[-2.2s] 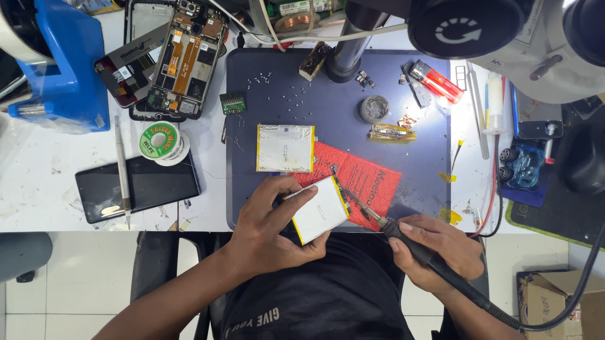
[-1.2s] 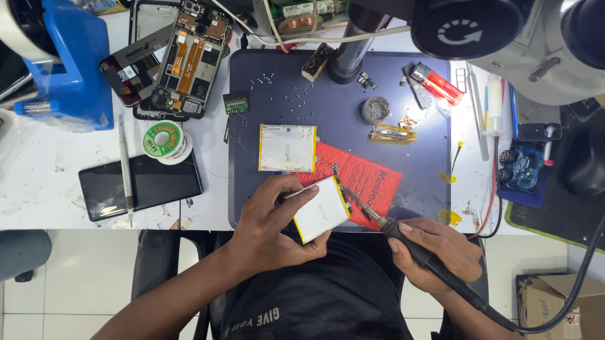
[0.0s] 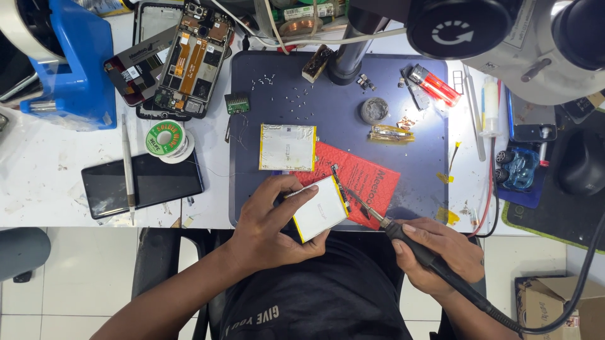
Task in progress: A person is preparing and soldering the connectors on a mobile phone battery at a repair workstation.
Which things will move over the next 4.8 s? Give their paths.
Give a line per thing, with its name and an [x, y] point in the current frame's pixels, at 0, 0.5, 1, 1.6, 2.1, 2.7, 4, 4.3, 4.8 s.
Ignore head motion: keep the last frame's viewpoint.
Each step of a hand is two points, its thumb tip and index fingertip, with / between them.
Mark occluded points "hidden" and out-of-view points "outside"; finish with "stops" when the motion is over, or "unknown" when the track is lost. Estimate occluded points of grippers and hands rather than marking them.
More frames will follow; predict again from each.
left hand: [325, 225]/[312, 191] [325, 226]/[312, 192] [326, 226]/[313, 192] [330, 232]/[328, 176] stops

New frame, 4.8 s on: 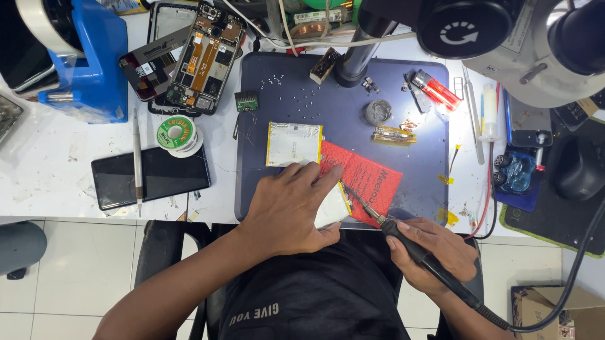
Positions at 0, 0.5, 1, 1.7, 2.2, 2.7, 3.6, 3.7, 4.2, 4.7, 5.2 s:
black soldering iron: [413, 248] [426, 247] [430, 239] [427, 241] [427, 242] [426, 243] [427, 243] [427, 243] [428, 245] [424, 244] [423, 247]
white battery with yellow edges: [326, 208] [326, 208] [323, 193] [323, 193] [322, 194] [322, 194] [323, 197] stops
thin battery circuit strip: [345, 193] [344, 191] [339, 173] [340, 172] [339, 173] stops
left hand: [336, 224]/[336, 170] [336, 227]/[334, 171] [337, 209]/[321, 162] [336, 208]/[325, 157] [337, 206]/[325, 158] [338, 206]/[326, 157] [336, 213]/[328, 163] [335, 213]/[327, 162] [336, 211]/[327, 157] stops
right hand: [391, 235]/[401, 225] [410, 233]/[417, 225] [410, 226]/[419, 219] [403, 228]/[414, 223] [404, 230]/[414, 224] [406, 229]/[415, 222] [405, 230]/[415, 223] [406, 230]/[414, 224] [406, 231]/[414, 224] [400, 232]/[409, 225] [394, 235]/[406, 227]

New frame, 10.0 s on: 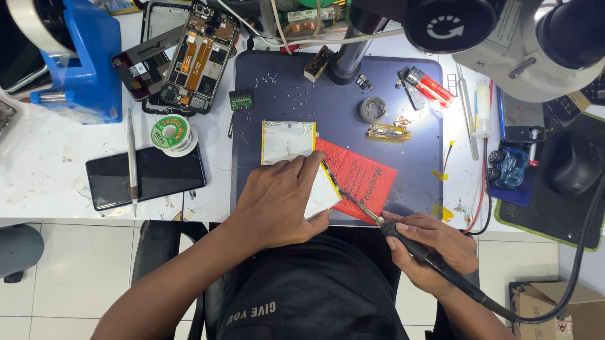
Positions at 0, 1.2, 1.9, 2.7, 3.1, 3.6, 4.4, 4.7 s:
left hand: [327, 211]/[317, 153] [323, 210]/[314, 160] [325, 211]/[315, 155] [321, 211]/[310, 165] [322, 207]/[310, 166] [322, 210]/[311, 161] stops

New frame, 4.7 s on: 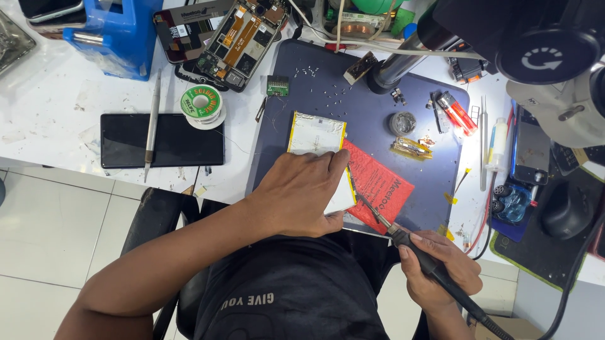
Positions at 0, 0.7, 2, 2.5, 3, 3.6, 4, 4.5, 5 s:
black soldering iron: [422, 260] [422, 262] [420, 262] [420, 262] [420, 265] [409, 268] [406, 270] [408, 270] [411, 270]
right hand: [404, 243]/[415, 238] [404, 244]/[415, 240] [399, 245]/[411, 240] [398, 245]/[409, 242] [398, 248]/[410, 245] [388, 253]/[404, 248] [384, 255]/[401, 250] [387, 255]/[403, 248] [391, 254]/[406, 248]

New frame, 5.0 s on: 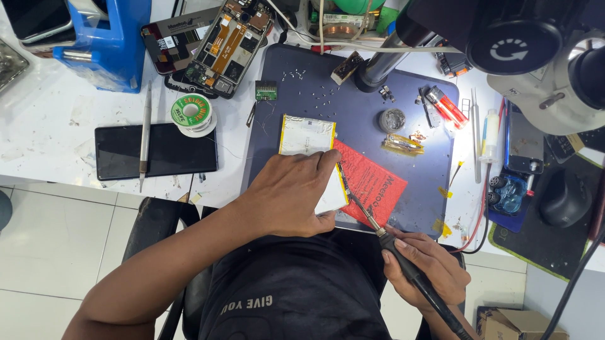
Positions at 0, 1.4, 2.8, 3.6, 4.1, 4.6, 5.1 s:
black soldering iron: [406, 265] [464, 228] [466, 228] [462, 226] [404, 201] [436, 228] [436, 227]
white battery with yellow edges: [329, 194] [313, 189] [58, 121] stops
silver-white battery with yellow edges: [307, 138] [307, 138] [307, 138] [310, 166] [312, 188] [324, 190] [321, 182]
red and purple packet: [367, 184] [367, 184] [367, 184] [367, 184] [355, 177] [362, 178] [362, 178]
left hand: [330, 211]/[329, 165] [312, 220]/[326, 170] [117, 133]/[52, 107] [328, 194]/[318, 150] [332, 208]/[317, 176] [338, 203]/[335, 172] [336, 202]/[334, 170]
right hand: [384, 250]/[399, 244] [445, 229]/[452, 205] [440, 225]/[448, 204] [439, 227]/[450, 204] [355, 221]/[394, 184] [427, 218]/[429, 198] [416, 214]/[418, 203]

